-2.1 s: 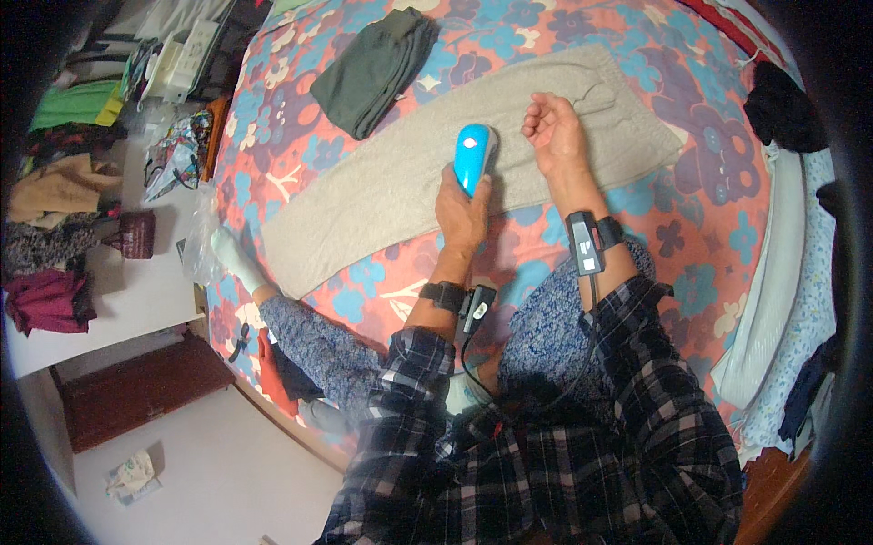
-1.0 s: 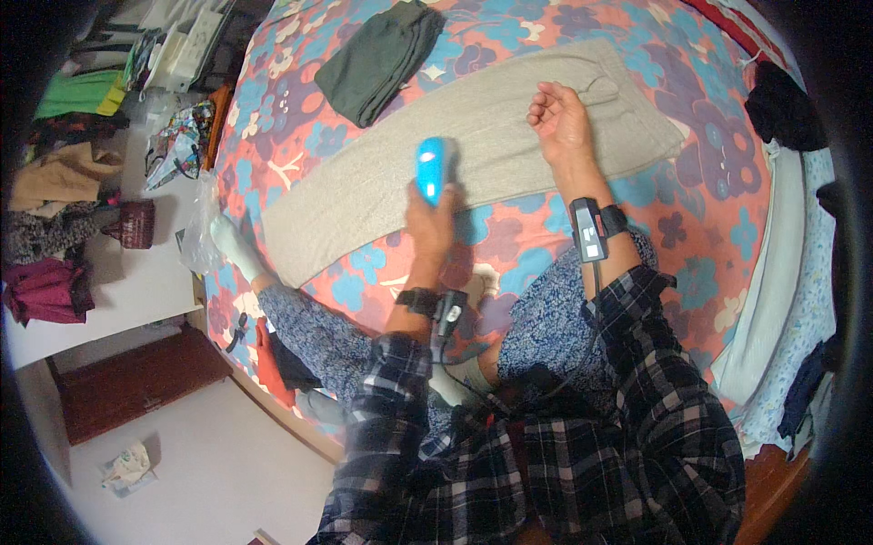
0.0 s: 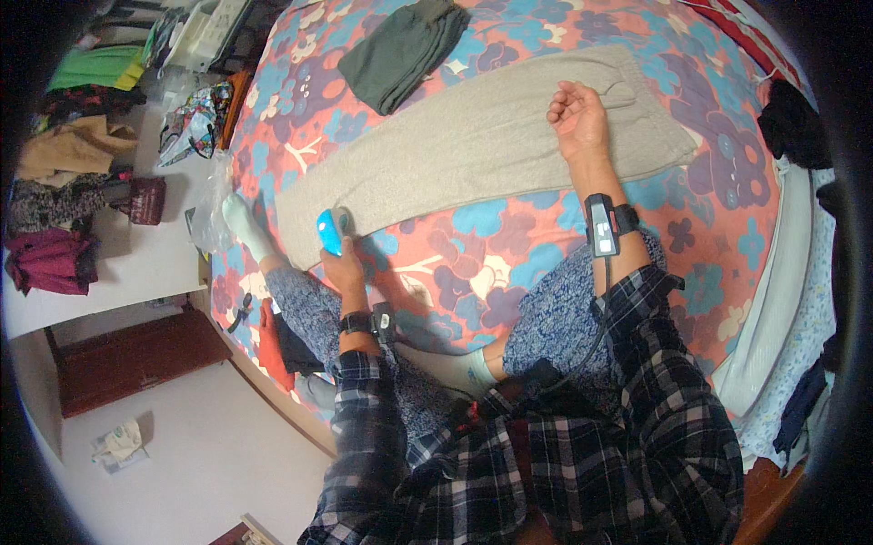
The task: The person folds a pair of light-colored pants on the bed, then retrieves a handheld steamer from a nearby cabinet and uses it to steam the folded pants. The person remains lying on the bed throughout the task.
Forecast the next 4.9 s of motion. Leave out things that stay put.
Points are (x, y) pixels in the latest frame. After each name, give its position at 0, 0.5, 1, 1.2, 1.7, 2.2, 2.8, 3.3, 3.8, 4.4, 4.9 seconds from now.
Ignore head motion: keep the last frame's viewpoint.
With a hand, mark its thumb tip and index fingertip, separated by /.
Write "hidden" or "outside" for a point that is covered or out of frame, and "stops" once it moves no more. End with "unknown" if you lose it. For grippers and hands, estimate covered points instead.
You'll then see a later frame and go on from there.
blue handheld fabric shaver: (331, 230) (419, 191) (524, 173) (464, 180) (332, 241) (422, 208) (335, 254) (309, 264) (350, 219) (296, 241) (305, 222)
left hand: (347, 235)/(335, 248) (434, 208)/(417, 208) (535, 196)/(511, 184) (479, 200)/(453, 194) (347, 247)/(334, 256) (434, 230)/(412, 221) (351, 260)/(335, 264) (322, 265)/(312, 276) (363, 232)/(345, 231) (310, 242)/(300, 253) (321, 227)/(308, 236)

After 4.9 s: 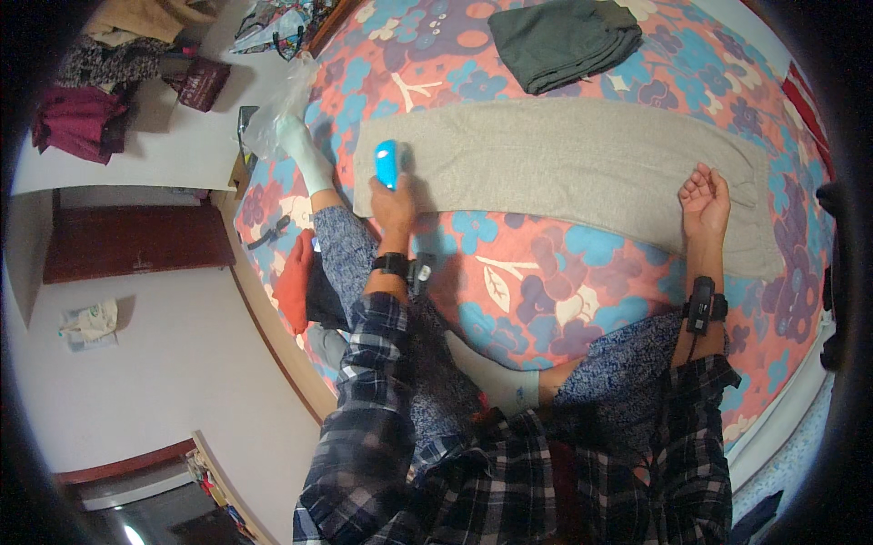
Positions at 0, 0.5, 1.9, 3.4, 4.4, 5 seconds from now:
blue handheld fabric shaver: (387, 163) (361, 151) (352, 186) (399, 214) (488, 217) (527, 215)
left hand: (405, 176)/(384, 180) (373, 159)/(354, 164) (366, 193)/(345, 200) (414, 227)/(393, 227) (497, 244)/(473, 226) (539, 243)/(517, 229)

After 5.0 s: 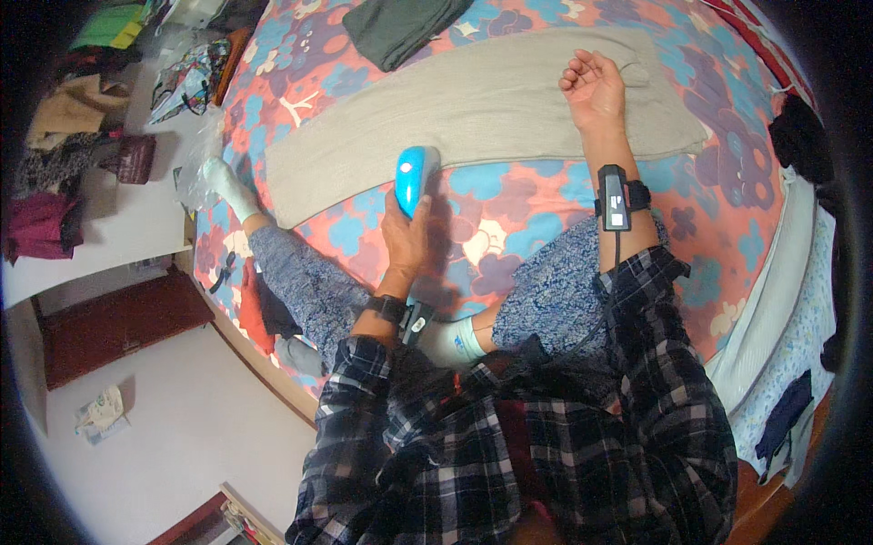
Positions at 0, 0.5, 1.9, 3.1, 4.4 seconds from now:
blue handheld fabric shaver: (412, 177) (468, 167) (553, 166) (631, 145) (510, 107)
left hand: (428, 197)/(410, 193) (474, 192)/(453, 177) (571, 185)/(553, 153) (624, 159)/(608, 148) (516, 133)/(492, 113)
right hand: (595, 51)/(575, 53) (607, 49)/(588, 49) (566, 38)/(557, 40) (563, 40)/(555, 45) (584, 45)/(571, 46)

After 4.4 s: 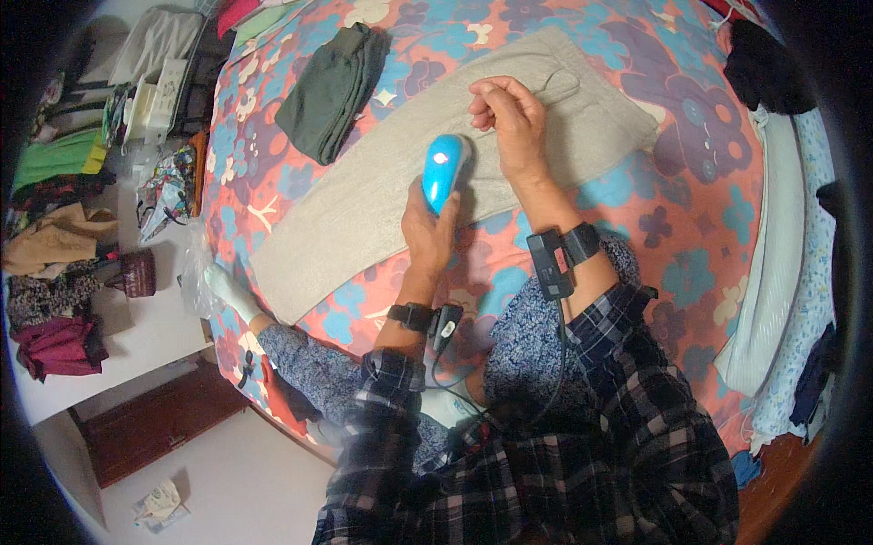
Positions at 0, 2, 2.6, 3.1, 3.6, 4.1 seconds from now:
blue handheld fabric shaver: (443, 170) (395, 193) (377, 208) (311, 255) (309, 258) (323, 241)
left hand: (455, 196)/(429, 181) (412, 215)/(388, 207) (390, 228)/(370, 223) (331, 261)/(318, 266) (326, 264)/(316, 270) (337, 252)/(324, 257)
right hand: (483, 86)/(472, 91) (495, 86)/(478, 90) (495, 87)/(479, 90) (491, 90)/(476, 93) (495, 90)/(480, 93) (501, 91)/(485, 93)

